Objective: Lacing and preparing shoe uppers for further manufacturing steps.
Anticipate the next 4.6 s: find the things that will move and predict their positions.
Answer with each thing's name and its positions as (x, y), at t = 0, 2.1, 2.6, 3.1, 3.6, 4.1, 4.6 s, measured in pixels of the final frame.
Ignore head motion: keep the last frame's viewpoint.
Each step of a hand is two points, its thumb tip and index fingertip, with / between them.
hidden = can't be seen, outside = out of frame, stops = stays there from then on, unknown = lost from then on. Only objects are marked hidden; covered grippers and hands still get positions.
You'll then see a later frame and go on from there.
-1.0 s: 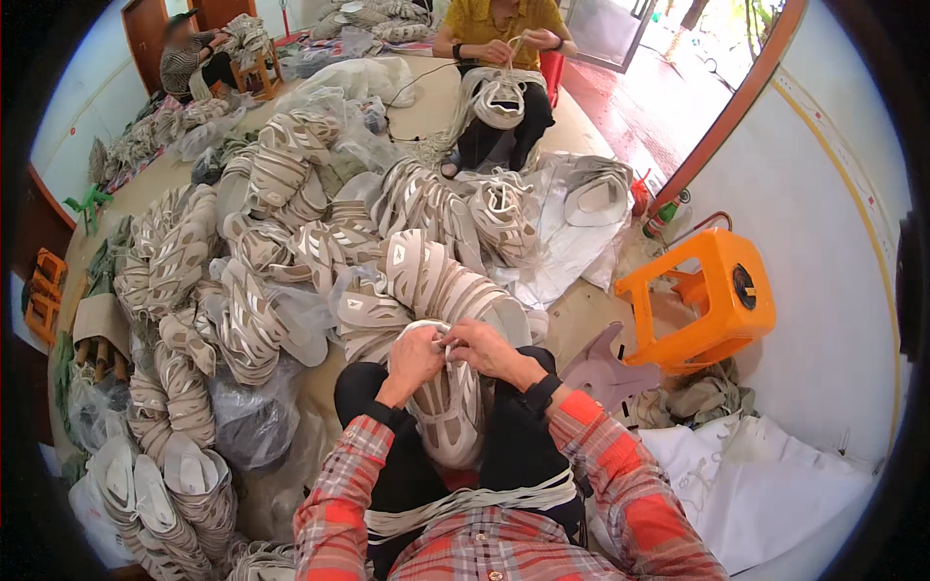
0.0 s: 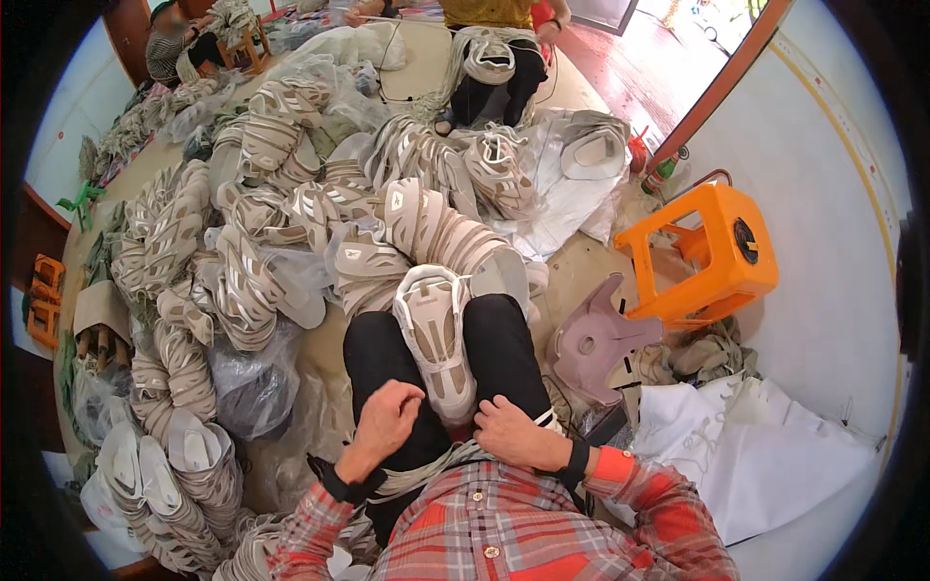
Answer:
white flat shoelace: hidden (536, 447) (453, 356) (461, 340) (465, 368) (447, 364) (467, 369)
left hand: (416, 398)/(419, 393) (171, 464)/(171, 457) (449, 360)/(438, 354) (455, 364)/(446, 356) (475, 425)/(474, 418) (422, 327)/(411, 305) (463, 397)/(460, 387)
right hand: (487, 441)/(488, 437) (667, 357)/(664, 354) (470, 357)/(470, 353) (474, 341)/(472, 336) (479, 365)/(477, 363) (470, 352)/(469, 346) (490, 328)/(489, 330)

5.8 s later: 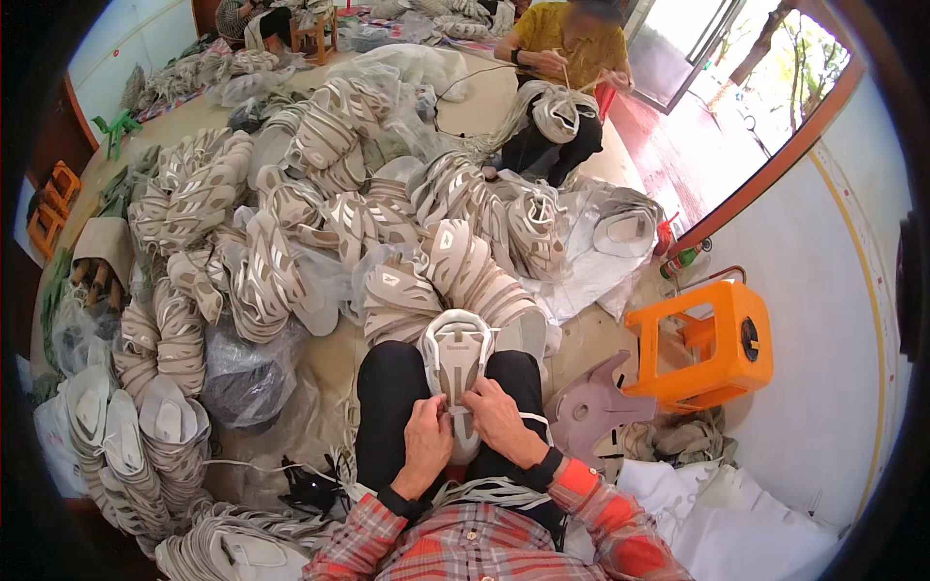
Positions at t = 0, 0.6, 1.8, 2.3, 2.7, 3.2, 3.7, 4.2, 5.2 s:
white flat shoelace: (455, 410) (458, 406) (469, 410) (514, 426) (568, 405) (550, 406) (536, 420) (513, 443) (546, 363)
left hand: (445, 415)/(443, 399) (449, 404)/(445, 397) (70, 456)/(68, 450) (490, 365)/(501, 369) (476, 383)/(474, 389) (524, 400)/(526, 387) (541, 419)/(546, 414) (460, 422)/(475, 411) (474, 411)/(463, 411)
right hand: (474, 404)/(472, 402) (468, 403)/(470, 393) (741, 416)/(738, 408) (570, 436)/(565, 421) (722, 395)/(709, 370) (591, 389)/(587, 378) (551, 408)/(545, 400) (603, 351)/(591, 356) (888, 351)/(873, 345)

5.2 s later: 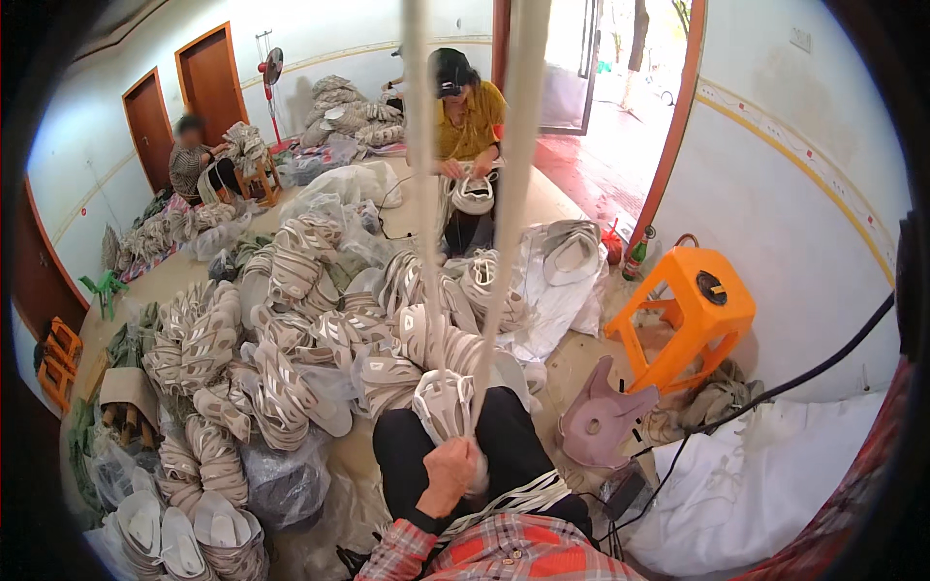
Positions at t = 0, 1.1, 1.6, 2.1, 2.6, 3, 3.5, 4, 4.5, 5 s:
white flat shoelace: (480, 370) (460, 435) (460, 442) (459, 444) (464, 445) (452, 441) (446, 429) (452, 410) (376, 477) (432, 473)
left hand: (469, 442)/(461, 445) (348, 480)/(348, 474) (454, 437)/(460, 435) (456, 433)/(466, 434) (459, 436)/(459, 439) (431, 405)/(427, 402) (99, 362)/(105, 344) (302, 417)/(304, 408) (362, 488)/(366, 502) (254, 551)/(257, 553)
right hand: (790, 200)/(773, 208) (607, 390)/(595, 381) (476, 441)/(477, 438) (470, 447)/(471, 440) (471, 446)/(476, 443) (475, 442)/(478, 433) (491, 464)/(488, 457) (417, 380)/(418, 391) (397, 467)/(397, 461) (513, 415)/(524, 416)

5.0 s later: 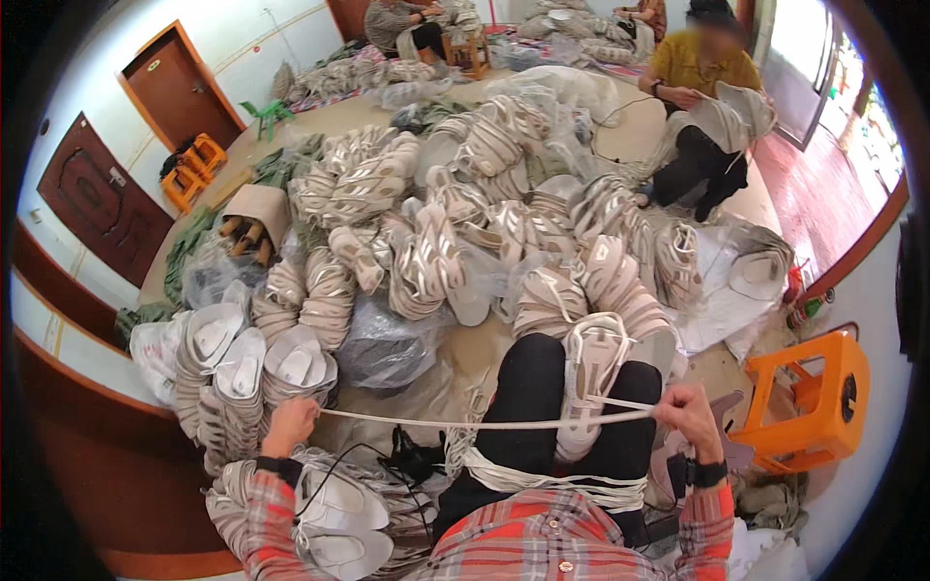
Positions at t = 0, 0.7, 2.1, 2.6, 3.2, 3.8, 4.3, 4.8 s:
white flat shoelace: (545, 424) (578, 411) (578, 418) (590, 423) (609, 391) (604, 403) (581, 392) (588, 390)
left hand: (314, 409)/(315, 411) (524, 392)/(524, 396) (570, 417)/(564, 417) (576, 403)/(564, 403) (535, 415)/(538, 419) (586, 380)/(589, 369) (491, 334)/(495, 343) (589, 386)/(591, 383)
right hand: (654, 412)/(661, 418) (590, 399)/(584, 400) (582, 395)/(579, 402) (646, 302)/(649, 288) (860, 316)/(865, 312) (826, 411)/(827, 400) (603, 402)/(602, 403) (598, 401)/(602, 398)

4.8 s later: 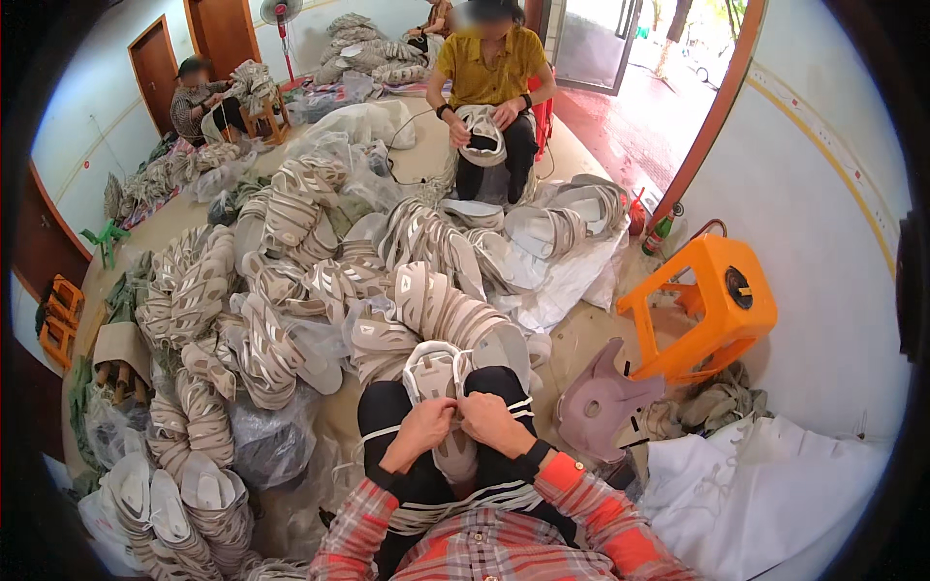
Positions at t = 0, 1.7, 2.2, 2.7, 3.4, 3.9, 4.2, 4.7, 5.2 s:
white flat shoelace: (452, 411) (445, 414) (427, 407) (414, 411) (434, 421) (429, 418) (433, 423) (410, 417) (464, 399)
left hand: (448, 408)/(452, 404) (429, 425)/(431, 427) (167, 370)/(169, 361) (63, 361)/(67, 350) (420, 417)/(418, 420) (422, 414)/(416, 416) (421, 417)/(416, 420) (282, 444)/(282, 422) (415, 435)/(421, 422)
right hand: (467, 416)/(470, 412) (477, 401)/(483, 397) (495, 445)/(507, 435) (427, 415)/(430, 413) (444, 420)/(438, 406) (435, 414)/(425, 410) (435, 413)/(430, 416) (470, 343)/(469, 348) (764, 271)/(762, 275)

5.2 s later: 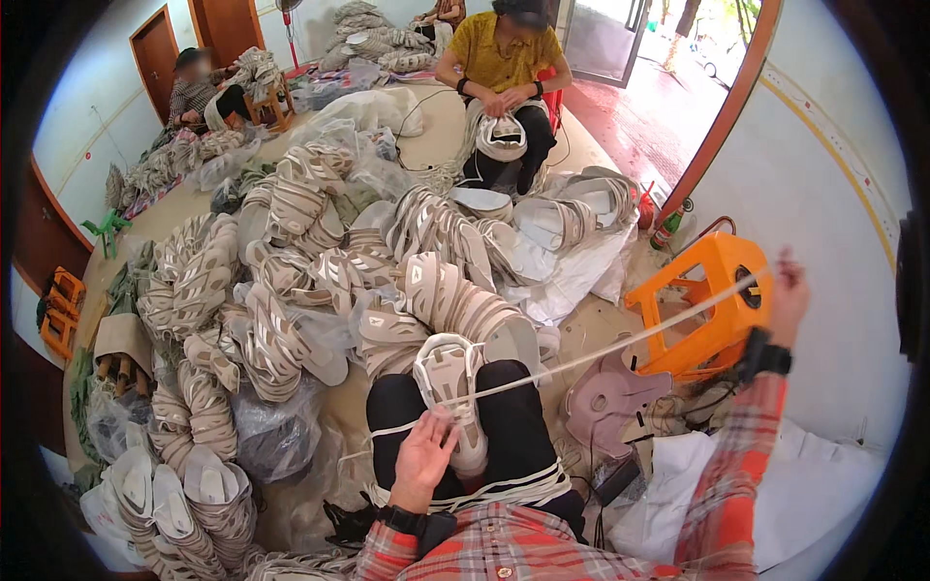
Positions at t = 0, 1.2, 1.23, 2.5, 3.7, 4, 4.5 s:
beige and white shoe upper: (452, 402) (458, 400) (458, 400) (461, 401) (388, 452) (464, 401) (465, 402)
white flat shoelace: (480, 394) (469, 398) (469, 399) (458, 406) (420, 431) (455, 395) (465, 403)
left hand: (429, 430)/(434, 416) (464, 390)/(469, 387) (464, 389)/(469, 387) (398, 365)/(397, 363) (224, 303)/(244, 276) (470, 362)/(456, 356) (458, 355)/(468, 350)
right hand: (779, 274)/(777, 279) (484, 389)/(485, 385) (485, 390)/(485, 386) (479, 409)/(485, 403) (297, 226)/(286, 246) unknown

